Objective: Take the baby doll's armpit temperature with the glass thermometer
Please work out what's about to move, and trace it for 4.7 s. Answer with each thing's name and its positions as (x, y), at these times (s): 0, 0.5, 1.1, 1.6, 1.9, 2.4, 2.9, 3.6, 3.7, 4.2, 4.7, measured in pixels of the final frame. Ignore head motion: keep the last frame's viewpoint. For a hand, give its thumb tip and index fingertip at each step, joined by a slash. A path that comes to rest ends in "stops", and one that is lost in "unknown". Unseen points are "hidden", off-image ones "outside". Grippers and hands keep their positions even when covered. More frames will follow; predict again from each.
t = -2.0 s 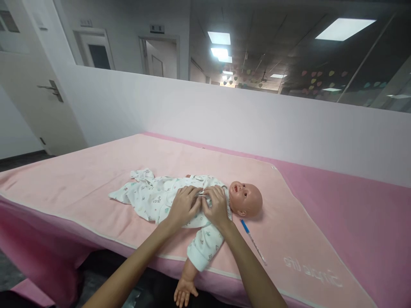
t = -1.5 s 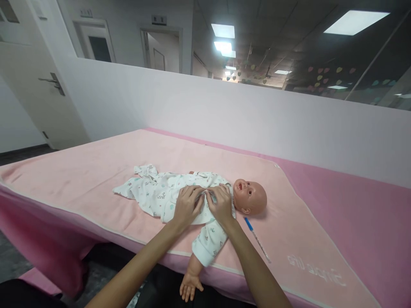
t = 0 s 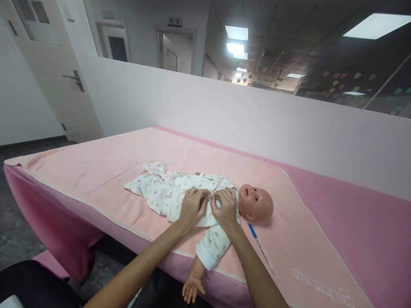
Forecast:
left hand: (207, 197)/(210, 196) (208, 199)/(212, 195) (207, 197)/(211, 192) (208, 196)/(210, 192) (208, 196)/(209, 193) (207, 195)/(209, 195) (207, 197)/(210, 198) (202, 196)/(209, 197) (202, 196)/(209, 196) (193, 200)/(197, 199) (190, 194)/(194, 194)
right hand: (215, 198)/(213, 200) (216, 198)/(213, 200) (215, 198)/(212, 200) (215, 198)/(212, 199) (216, 198)/(212, 200) (215, 197)/(212, 200) (215, 196)/(211, 199) (212, 198)/(211, 199) (212, 198)/(211, 198) (199, 202)/(196, 203) (198, 198)/(196, 198)

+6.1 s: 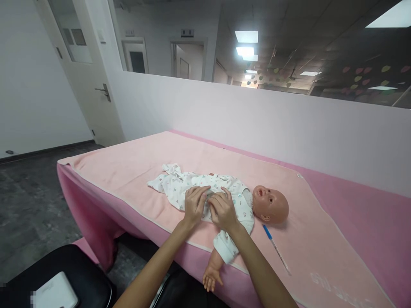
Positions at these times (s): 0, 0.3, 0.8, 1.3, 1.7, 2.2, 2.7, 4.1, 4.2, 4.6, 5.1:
left hand: (205, 193)/(211, 189) (208, 197)/(212, 196) (207, 197)/(212, 195) (207, 197)/(212, 196) (208, 197)/(209, 194) (208, 196)/(204, 188) (208, 196)/(204, 190) (206, 198)/(206, 198) (206, 201)/(204, 202) (201, 194)/(195, 199) (230, 189)/(230, 191)
right hand: (212, 203)/(207, 204) (214, 199)/(209, 198) (215, 197)/(211, 197) (215, 196)/(211, 196) (215, 196)/(211, 196) (215, 196)/(211, 195) (214, 196)/(211, 195) (213, 197)/(210, 196) (213, 196)/(211, 196) (214, 197)/(211, 195) (273, 247)/(276, 245)

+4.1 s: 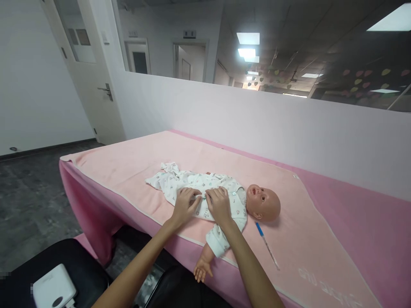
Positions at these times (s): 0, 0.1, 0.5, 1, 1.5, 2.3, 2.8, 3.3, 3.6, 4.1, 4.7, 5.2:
glass thermometer with blue end: (267, 245) (267, 245) (267, 245) (267, 245) (272, 240) (277, 242) hidden hidden hidden (286, 205) (264, 243) (260, 242)
left hand: (201, 195)/(201, 196) (200, 197)/(198, 199) (196, 191)/(190, 196) (223, 187)/(224, 188) (230, 190)/(232, 191) stops
right hand: (207, 194)/(205, 193) (208, 194)/(206, 194) (209, 194)/(206, 192) (264, 243)/(267, 242) (275, 240)/(275, 236) (272, 227)/(266, 241) (266, 160)/(259, 166) (269, 171)/(264, 166) (271, 166)/(266, 161) (280, 198)/(260, 197) (266, 241)/(255, 230) (234, 195)/(230, 182)

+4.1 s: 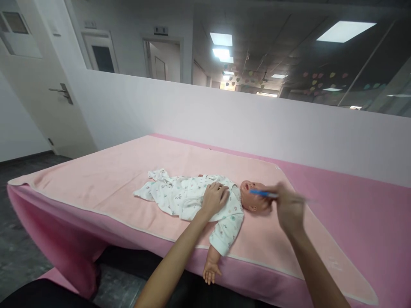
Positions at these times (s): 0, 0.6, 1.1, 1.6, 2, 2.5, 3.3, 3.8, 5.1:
glass thermometer with blue end: (280, 197) (261, 233) stops
left hand: (227, 192)/(229, 190) (227, 193)/(230, 194) (225, 193)/(229, 193) (225, 191)/(228, 193) (225, 191)/(227, 193) (224, 191)/(228, 190) (214, 196)/(216, 195) stops
right hand: (274, 191)/(257, 193) (263, 231)/(252, 223) (229, 194)/(225, 182) (223, 190)/(224, 184) (229, 194)/(224, 185) (225, 191)/(225, 184) (228, 196)/(220, 191) (219, 196)/(216, 194) (218, 196)/(216, 193)

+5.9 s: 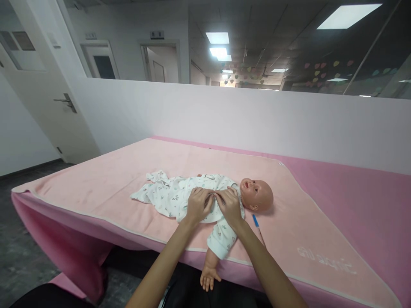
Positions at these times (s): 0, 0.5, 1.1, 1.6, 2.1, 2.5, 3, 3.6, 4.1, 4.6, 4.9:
left hand: (213, 196)/(215, 195) (212, 196)/(215, 195) (212, 195)/(214, 196) (197, 197)/(198, 199) (197, 197)/(198, 199) (197, 195)/(200, 196) (199, 199)/(200, 197) (198, 199)/(200, 198) (199, 198)/(200, 198) (196, 199)/(198, 196) (196, 199)/(198, 196)

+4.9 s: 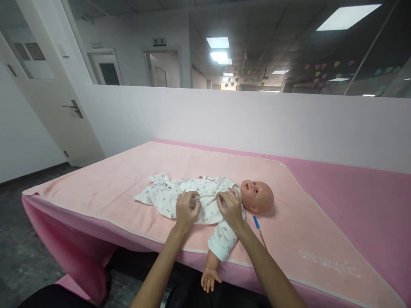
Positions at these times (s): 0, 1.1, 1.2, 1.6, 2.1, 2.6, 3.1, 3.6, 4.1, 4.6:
glass thermometer with blue end: (261, 235) (261, 235) (261, 235) (261, 235) (261, 235) (261, 235) (258, 239) (255, 210) (231, 178) hidden
left hand: (197, 200)/(199, 198) (194, 198)/(195, 195) (189, 198)/(191, 193) (206, 177)/(210, 173) (226, 185)/(225, 190) (230, 194)/(225, 193) (223, 182)/(221, 187) (222, 170)/(221, 175) (229, 169)/(229, 172) (233, 185)/(229, 185)
right hand: (220, 196)/(216, 197) (220, 196)/(217, 197) (222, 195)/(217, 195) (263, 233)/(261, 227) (261, 246)/(267, 243) (263, 244)/(269, 247) (262, 246)/(266, 249) (265, 218)/(263, 217) (231, 179)/(233, 175) (232, 182)/(232, 184)

